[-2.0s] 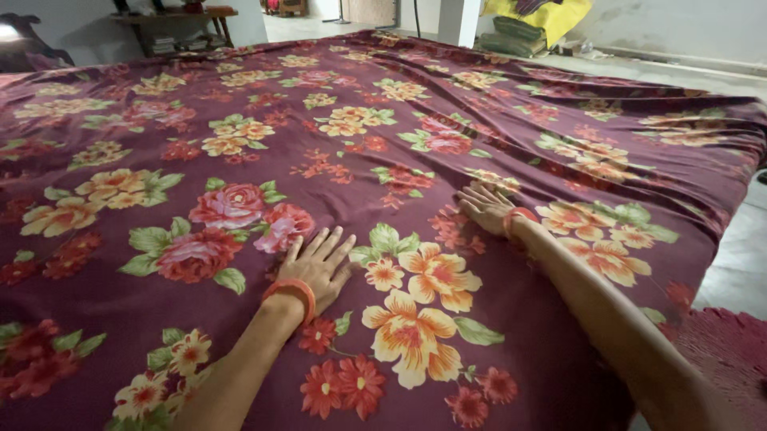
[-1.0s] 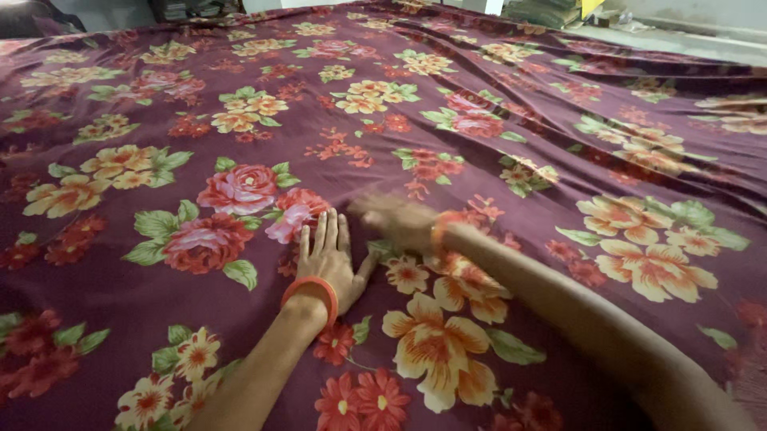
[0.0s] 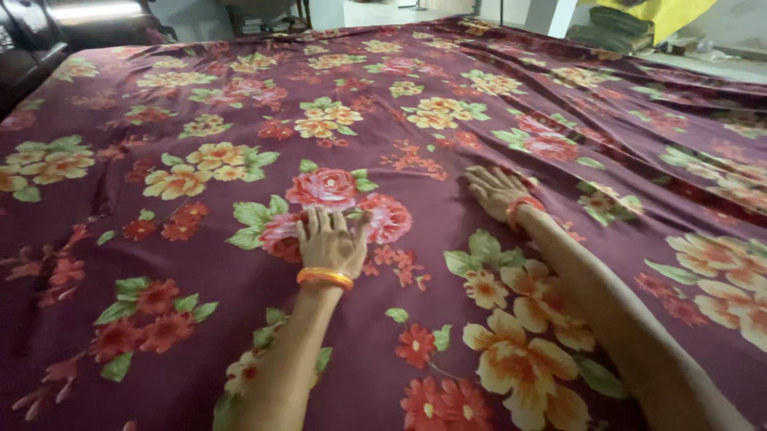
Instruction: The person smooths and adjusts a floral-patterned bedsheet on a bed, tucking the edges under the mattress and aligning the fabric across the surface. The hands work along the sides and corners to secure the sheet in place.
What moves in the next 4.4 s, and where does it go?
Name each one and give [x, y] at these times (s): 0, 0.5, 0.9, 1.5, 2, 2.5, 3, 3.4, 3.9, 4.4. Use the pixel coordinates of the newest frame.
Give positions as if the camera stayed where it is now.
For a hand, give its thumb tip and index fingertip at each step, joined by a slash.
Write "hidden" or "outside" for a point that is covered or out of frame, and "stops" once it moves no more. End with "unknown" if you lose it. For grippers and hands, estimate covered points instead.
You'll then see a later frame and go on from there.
maroon floral bedsheet: [389, 198] [337, 209] [334, 207] [373, 202] [393, 206] [446, 203] [490, 195] [500, 196] [527, 215] [611, 218]
left hand: [368, 214]/[331, 207] [304, 195]/[263, 198] [322, 215]/[285, 205] [341, 221]/[295, 203] [361, 210]/[322, 196] [481, 215]/[434, 196] [674, 248]/[616, 214] [674, 252]/[629, 219] [679, 251]/[637, 219] outside/[761, 262]
right hand: [464, 186]/[460, 168] [330, 240]/[307, 209] [426, 173]/[431, 156] [459, 188]/[459, 175] [411, 216]/[406, 194] [585, 205]/[586, 183] [702, 255]/[677, 233] [715, 246]/[698, 222] [724, 239]/[707, 219] outside

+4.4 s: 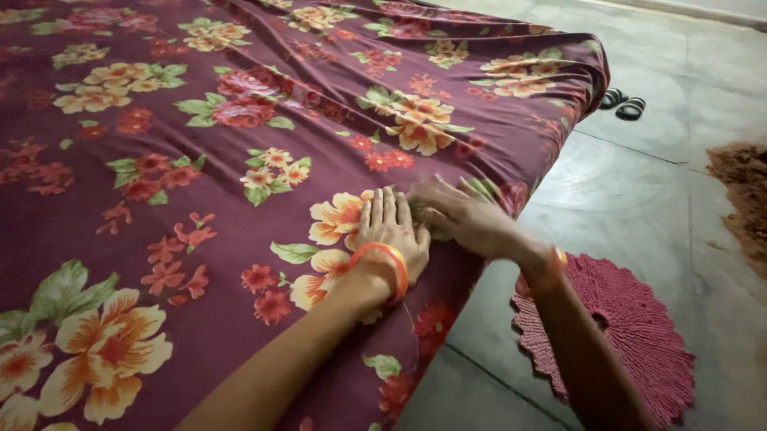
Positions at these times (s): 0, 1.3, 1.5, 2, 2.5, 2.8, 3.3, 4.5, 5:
maroon floral bedsheet: [246, 180] [287, 166] [289, 156] [319, 147] [303, 147] [282, 156] [245, 176] [287, 148] [278, 160]
left hand: [425, 221]/[393, 190] [476, 255]/[472, 212] [493, 233]/[485, 193] [509, 237]/[547, 179] [511, 245]/[545, 181] [513, 242]/[482, 147] [444, 188]/[402, 142] [366, 205]/[339, 156] [362, 204]/[343, 155]
right hand: [432, 213]/[419, 190] [555, 169]/[545, 154] [580, 171]/[564, 169] [552, 158]/[548, 157] [560, 151]/[557, 150] [530, 150]/[521, 138] [427, 194]/[421, 172] [398, 162]/[392, 146] [356, 181]/[347, 163]

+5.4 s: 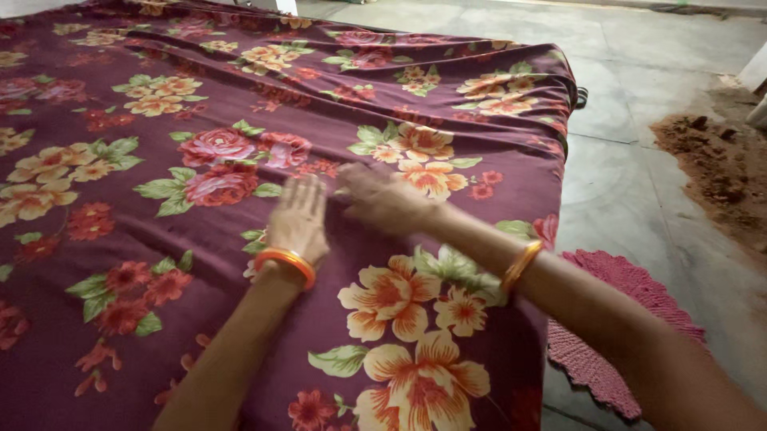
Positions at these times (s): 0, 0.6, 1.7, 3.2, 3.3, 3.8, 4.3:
maroon floral bedsheet: [276, 204] [268, 204] [264, 197] [362, 143] [364, 145] [361, 139] [386, 128]
left hand: [326, 218]/[321, 177] [257, 213]/[254, 171] [279, 210]/[263, 173] [495, 130]/[465, 115] [508, 131]/[480, 116] [520, 132]/[500, 113] [578, 119]/[571, 94]
right hand: [350, 211]/[340, 188] [368, 161]/[364, 147] [406, 154]/[394, 136] [528, 134]/[515, 123] [547, 114]/[534, 103] [565, 98]/[558, 87] [572, 100]/[565, 106]

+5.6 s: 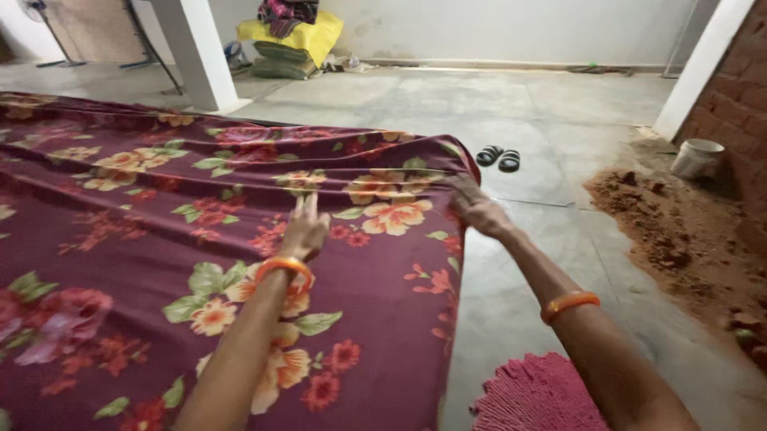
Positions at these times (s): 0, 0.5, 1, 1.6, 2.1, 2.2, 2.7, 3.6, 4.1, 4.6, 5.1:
maroon floral bedsheet: [222, 257] [202, 271] [162, 297] [183, 296] [210, 266] [218, 256] [259, 246] [273, 238] [265, 230] [274, 230] [278, 224]
left hand: [324, 214]/[308, 194] [275, 209]/[275, 208] [260, 232]/[237, 217] [257, 243]/[236, 223] [321, 231]/[292, 205] [348, 219]/[321, 191] [446, 207]/[417, 181] [469, 226]/[469, 186] [471, 226]/[467, 185] [460, 227]/[465, 189] [461, 228]/[463, 187]
right hand: [440, 203]/[442, 184] [377, 210]/[372, 190] [287, 260]/[282, 243] [240, 280]/[234, 267] [350, 204]/[339, 184] [362, 229]/[346, 219] [426, 196]/[413, 172] [457, 223]/[463, 198] [451, 198]/[459, 202] [469, 222]/[474, 215] [477, 184]/[444, 199]

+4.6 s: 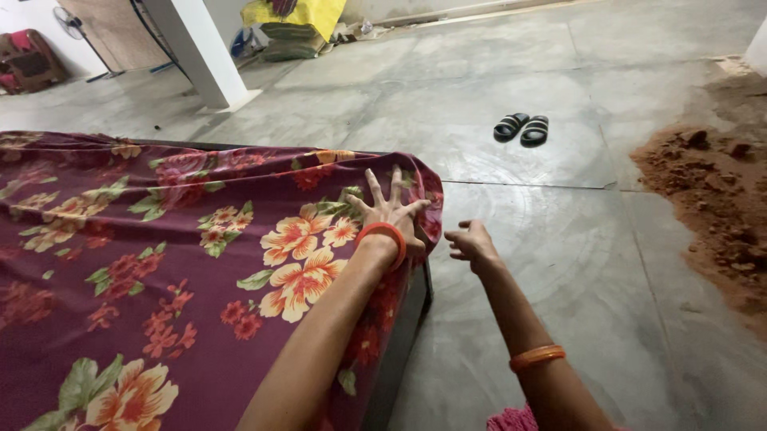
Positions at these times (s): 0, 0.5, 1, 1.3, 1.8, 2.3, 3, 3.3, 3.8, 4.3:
maroon floral bedsheet: [192, 275] [182, 276] [198, 269] [198, 271] [196, 272] [199, 264] [178, 275] [169, 281] [203, 265] [216, 256]
left hand: [420, 253]/[428, 200] [422, 254]/[426, 198] [431, 231]/[421, 189] [423, 237]/[423, 197] [417, 218]/[424, 201] [391, 190]/[391, 167] [304, 200]/[302, 187] [312, 203]/[306, 186] [409, 206]/[402, 173] [412, 206]/[407, 174]
right hand: [449, 232]/[458, 221] [443, 194]/[402, 215] [441, 200]/[384, 196] [429, 195]/[402, 212] [430, 185]/[414, 195] [411, 186]/[405, 172] [385, 188]/[382, 167] [352, 248]/[338, 232] [450, 182]/[444, 190] [444, 171]/[440, 178]

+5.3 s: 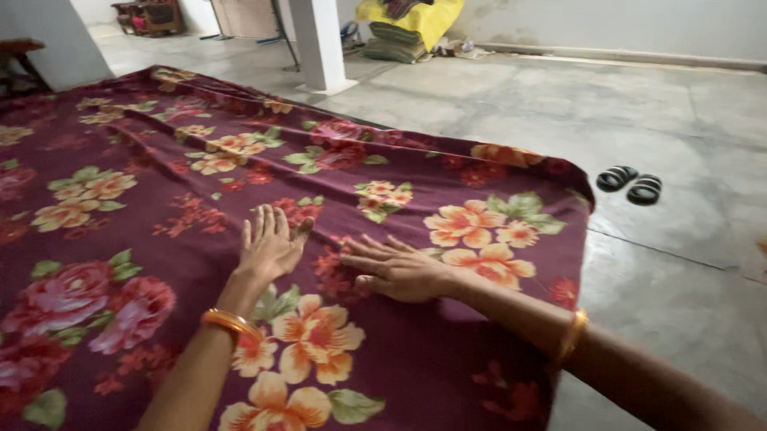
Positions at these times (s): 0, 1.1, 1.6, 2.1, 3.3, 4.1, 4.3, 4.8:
maroon floral bedsheet: [270, 251] [216, 274] [196, 265] [247, 269] [362, 221] [350, 202] [360, 194] [366, 197]
left hand: [312, 224]/[276, 205] [267, 214]/[219, 207] [266, 241]/[222, 222] [376, 204]/[330, 193] [522, 165]/[508, 160] [517, 165]/[507, 169] [526, 158]/[510, 167] [527, 155]/[515, 162]
right hand: [374, 275]/[357, 249] [293, 235]/[292, 222] [326, 167]/[320, 153] [398, 209]/[376, 189] [572, 177]/[569, 162] [548, 170]/[555, 161] [541, 169]/[551, 148] [541, 164]/[551, 169]

